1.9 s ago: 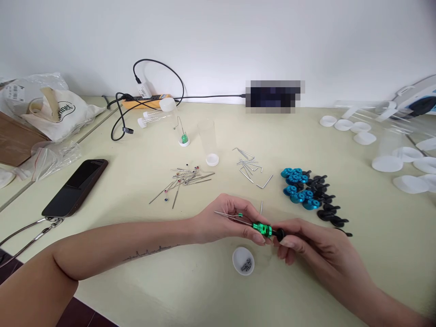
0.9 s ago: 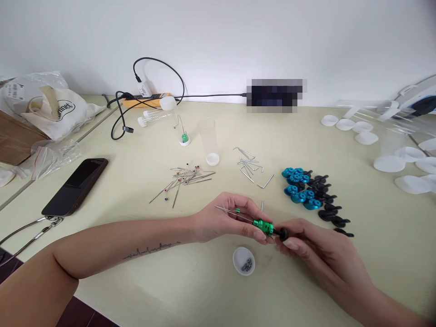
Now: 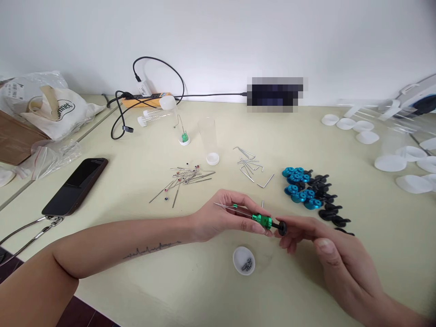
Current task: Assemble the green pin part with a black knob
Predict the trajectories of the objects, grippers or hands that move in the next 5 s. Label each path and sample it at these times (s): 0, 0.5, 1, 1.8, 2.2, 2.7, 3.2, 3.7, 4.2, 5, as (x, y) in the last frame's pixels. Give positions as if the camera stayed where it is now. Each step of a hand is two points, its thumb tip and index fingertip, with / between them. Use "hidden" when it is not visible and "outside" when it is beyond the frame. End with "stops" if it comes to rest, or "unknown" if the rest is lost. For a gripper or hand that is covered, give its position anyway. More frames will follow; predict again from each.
left hand: (263, 234)/(267, 217) (262, 230)/(266, 214) (262, 229)/(267, 215) (264, 229)/(266, 215) (266, 228)/(267, 212) (268, 229)/(267, 213) (266, 230)/(268, 214) (266, 226)/(267, 212) stops
right hand: (314, 237)/(280, 222) (315, 238)/(281, 221) (314, 238)/(282, 218) (311, 238)/(280, 215) (310, 237)/(279, 213) (312, 237)/(281, 214) (309, 236)/(278, 215) stops

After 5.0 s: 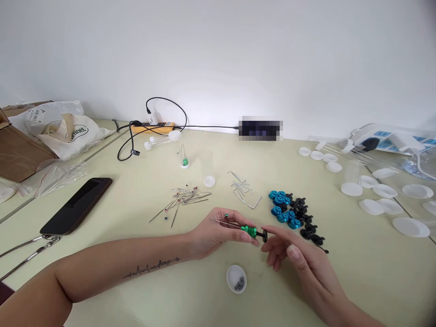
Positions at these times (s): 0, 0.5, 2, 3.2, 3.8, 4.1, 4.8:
green pin part with black knob: (250, 231) (250, 230) (250, 230) (250, 228) (249, 228) (249, 230) (254, 241)
left hand: (251, 240)/(252, 228) (251, 240)/(252, 228) (251, 238)/(253, 226) (250, 236)/(252, 226) (250, 237)/(251, 225) (250, 238)/(252, 227) (254, 254)/(256, 238)
right hand: (288, 248)/(264, 230) (287, 249)/(266, 227) (288, 248)/(268, 224) (283, 250)/(264, 224) (283, 250)/(264, 222) (283, 249)/(263, 223) (267, 252)/(261, 244)

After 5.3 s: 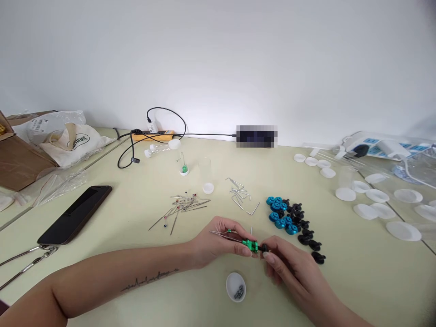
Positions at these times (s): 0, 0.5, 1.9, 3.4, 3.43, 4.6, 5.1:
green pin part with black knob: (251, 245) (251, 249) (247, 237) (247, 237) (247, 237) (252, 250) (252, 254)
left hand: (253, 256)/(254, 241) (252, 261)/(253, 245) (248, 245)/(250, 234) (248, 245)/(249, 233) (247, 245)/(249, 233) (251, 265)/(253, 250) (250, 269)/(254, 251)
right hand: (267, 256)/(263, 261) (268, 260)/(261, 258) (278, 259)/(261, 233) (278, 262)/(261, 233) (278, 262)/(262, 233) (265, 261)/(259, 254) (265, 263)/(259, 259)

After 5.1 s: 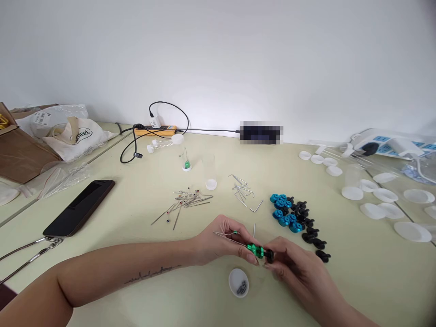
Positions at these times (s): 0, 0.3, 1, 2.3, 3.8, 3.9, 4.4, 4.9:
green pin part with black knob: (256, 251) (257, 251) (257, 252) (257, 252) (260, 240) stops
left hand: (255, 267)/(258, 248) (255, 266)/(258, 249) (257, 269)/(259, 250) (256, 267)/(259, 250) (103, 220)/(75, 201) (95, 226)/(69, 207) (86, 219)/(41, 208) (81, 222)/(36, 200)
right hand: (269, 261)/(262, 256) (269, 262)/(264, 262) (267, 261)/(261, 258) (266, 262)/(263, 260) (269, 250)/(273, 262) stops

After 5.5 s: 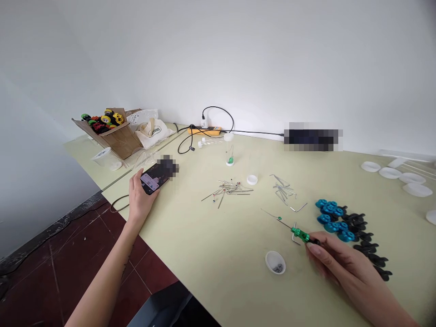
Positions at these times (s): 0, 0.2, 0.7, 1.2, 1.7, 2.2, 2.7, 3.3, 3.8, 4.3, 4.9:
green pin part with black knob: (300, 234) (300, 234) (300, 234) (298, 235) (294, 243) (292, 241) (291, 237) stops
left hand: (157, 188)/(142, 169) (157, 189)/(142, 169) (162, 189)/(144, 178) (248, 223)/(253, 198) (289, 255)/(293, 239) (295, 251)/(296, 242) (293, 246)/(293, 237) stops
right hand: (310, 247)/(311, 257) (309, 248)/(309, 255) (309, 248)/(311, 257) (307, 244)/(305, 249) (304, 254)/(299, 253) (306, 249)/(302, 255) (313, 255)/(304, 242) (309, 253)/(301, 244) (321, 250)/(303, 238) (320, 249)/(301, 236) (308, 251)/(300, 242)

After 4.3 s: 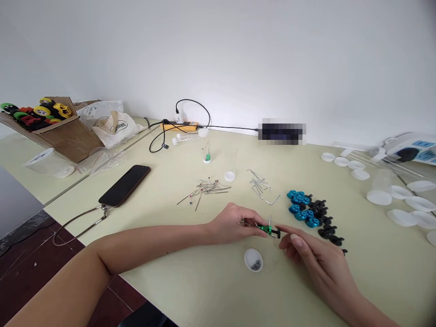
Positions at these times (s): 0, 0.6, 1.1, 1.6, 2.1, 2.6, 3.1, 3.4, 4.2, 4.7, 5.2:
green pin part with black knob: (266, 230) (267, 231) (267, 234) stops
left hand: (270, 238)/(270, 228) (270, 240)/(270, 230) (269, 244)/(270, 233) (270, 245)/(269, 235) (270, 245)/(270, 235) (269, 245)/(267, 233) (268, 248)/(267, 236) (266, 248)/(268, 235) (267, 249)/(267, 236) (267, 251)/(268, 236) (268, 247)/(267, 235)
right hand: (293, 239)/(276, 228) (282, 243)/(275, 234) (282, 245)/(274, 234) (281, 246)/(275, 241) (277, 248)/(274, 237) (281, 244)/(276, 237) (279, 244)/(278, 248) (280, 245)/(278, 246) (281, 245)/(277, 244) (280, 246)/(281, 252) (282, 245)/(275, 242)

